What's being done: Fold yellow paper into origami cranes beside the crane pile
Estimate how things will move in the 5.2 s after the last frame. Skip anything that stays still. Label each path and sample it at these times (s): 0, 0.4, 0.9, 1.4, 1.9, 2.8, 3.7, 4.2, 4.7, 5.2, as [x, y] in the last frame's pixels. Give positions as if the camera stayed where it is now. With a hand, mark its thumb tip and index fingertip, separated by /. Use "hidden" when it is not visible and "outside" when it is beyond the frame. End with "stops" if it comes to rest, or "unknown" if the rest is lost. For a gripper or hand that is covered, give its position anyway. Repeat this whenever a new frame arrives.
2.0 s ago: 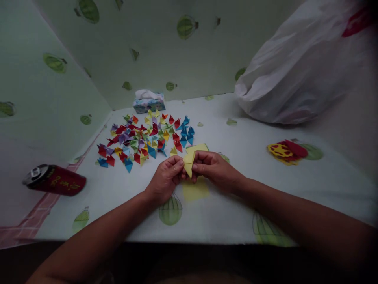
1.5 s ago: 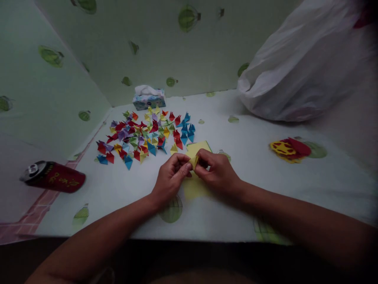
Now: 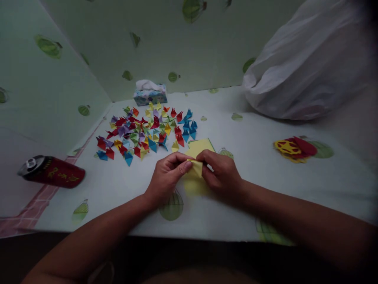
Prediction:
folded yellow origami paper: [196, 166] [197, 169] [197, 169] [193, 163] [191, 158] [193, 151] [189, 164] [189, 166] [190, 169] [190, 171]
left hand: [194, 163]/[193, 163] [192, 162]/[192, 163] [192, 162]/[191, 165] [188, 159]/[187, 160] [187, 157]/[185, 160] [190, 159]/[184, 159] [189, 161]/[188, 158] [193, 164]/[189, 163] [191, 165]/[188, 168] [192, 166]/[188, 169]
right hand: [203, 163]/[200, 169] [203, 163]/[198, 170] [202, 162]/[196, 168] [199, 161]/[200, 167] [196, 159]/[199, 164] [194, 157]/[198, 160] [193, 163]/[196, 166] [195, 164]/[195, 168] [191, 162]/[194, 170] [191, 168]/[195, 172]

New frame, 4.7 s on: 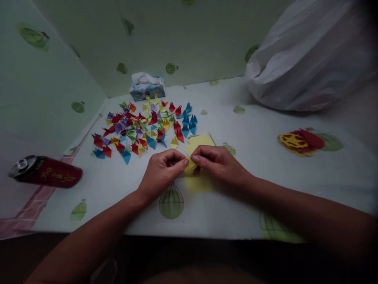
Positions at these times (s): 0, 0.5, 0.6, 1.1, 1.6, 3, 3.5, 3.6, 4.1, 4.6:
folded yellow origami paper: [190, 166] [190, 168] [190, 168] [188, 166] [189, 166] [192, 158] stops
left hand: [191, 162]/[188, 165] [193, 163]/[188, 166] [192, 163]/[188, 165] [189, 160]/[184, 162] [190, 162]/[186, 163] [199, 165]/[191, 159] [197, 161]/[191, 163] [197, 161]/[191, 166] [195, 164]/[189, 170] [194, 163]/[190, 170]

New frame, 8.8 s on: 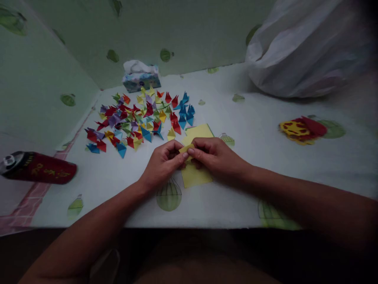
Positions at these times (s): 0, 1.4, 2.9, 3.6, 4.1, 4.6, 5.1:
left hand: [195, 154]/[186, 155] [190, 151]/[181, 152] [183, 144]/[181, 147] [182, 143]/[181, 147] [184, 142]/[182, 150] [185, 145]/[183, 150] [191, 151]/[188, 155]
right hand: [187, 151]/[201, 160] [185, 154]/[196, 161] [187, 144]/[192, 155] [188, 146]/[193, 156] [186, 146]/[192, 159] [189, 150]/[192, 153] [189, 149]/[194, 153]

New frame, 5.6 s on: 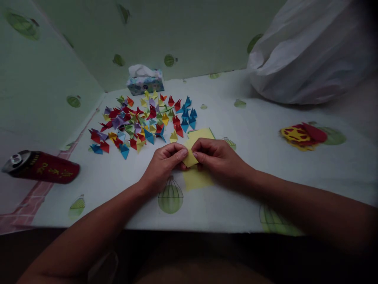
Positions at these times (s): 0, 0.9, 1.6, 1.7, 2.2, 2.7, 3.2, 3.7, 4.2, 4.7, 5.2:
folded yellow origami paper: [190, 159] [190, 161] [187, 159] [187, 159] [187, 159] [188, 160] [187, 161] [186, 161] [187, 164] stops
right hand: [192, 155]/[196, 160] [191, 158]/[197, 159] [187, 161]/[194, 167] [188, 162]/[194, 166] [186, 161]/[194, 170] [185, 160]/[191, 163] [188, 158]/[194, 166] [189, 160]/[192, 167] [188, 161]/[196, 168] stops

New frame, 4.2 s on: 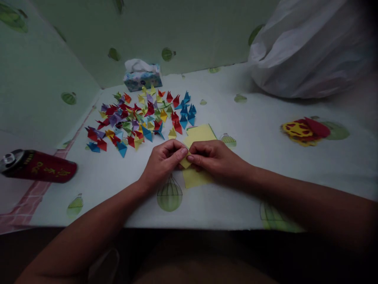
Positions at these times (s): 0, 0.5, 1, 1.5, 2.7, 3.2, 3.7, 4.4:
folded yellow origami paper: [185, 162] [186, 163] [186, 164] [187, 161] [188, 159] [190, 157] [188, 149] [185, 147]
right hand: [187, 158]/[195, 165] [187, 158]/[196, 166] [187, 158]/[197, 165] [187, 156]/[196, 165] [188, 153]/[197, 164] [191, 150]/[197, 160] [183, 153]/[196, 156] [184, 152]/[195, 158]

